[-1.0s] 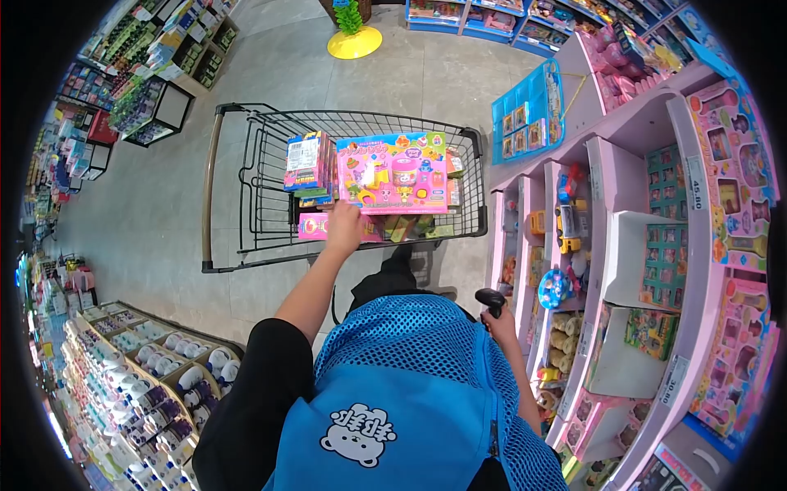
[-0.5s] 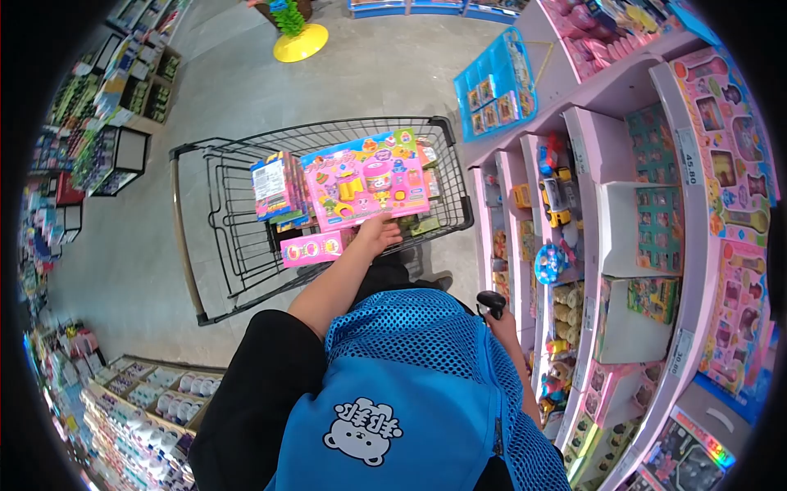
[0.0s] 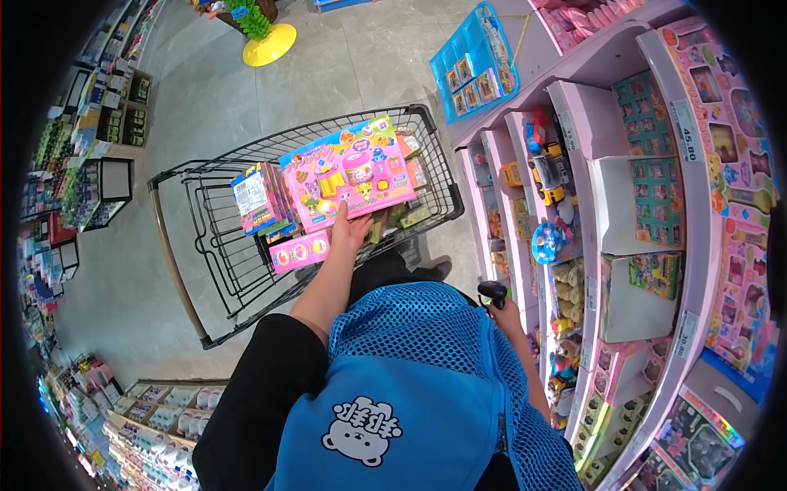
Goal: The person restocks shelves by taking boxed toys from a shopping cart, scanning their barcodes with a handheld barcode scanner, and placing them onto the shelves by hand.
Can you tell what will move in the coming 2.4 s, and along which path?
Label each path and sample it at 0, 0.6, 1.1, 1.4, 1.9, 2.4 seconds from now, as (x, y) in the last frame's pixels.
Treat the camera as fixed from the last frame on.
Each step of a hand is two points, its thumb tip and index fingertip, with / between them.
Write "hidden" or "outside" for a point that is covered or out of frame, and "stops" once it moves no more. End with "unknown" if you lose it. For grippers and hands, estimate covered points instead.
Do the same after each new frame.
large pink toy playset box: (348, 174) (346, 170) (348, 173) (348, 173) (350, 186) (354, 201)
black handheld barcode scanner: (493, 293) (499, 277) (492, 285) (481, 306) (497, 300) (492, 287)
left hand: (341, 200)/(356, 205) (372, 197)/(380, 207) (364, 131)/(359, 113) (366, 143)/(375, 118) (353, 156)/(355, 141) (351, 203)/(361, 191)
right hand: (488, 306)/(495, 304) (494, 292)/(500, 284) (485, 299)/(491, 297) (474, 319)/(480, 318) (489, 312)/(496, 311) (490, 300)/(496, 295)

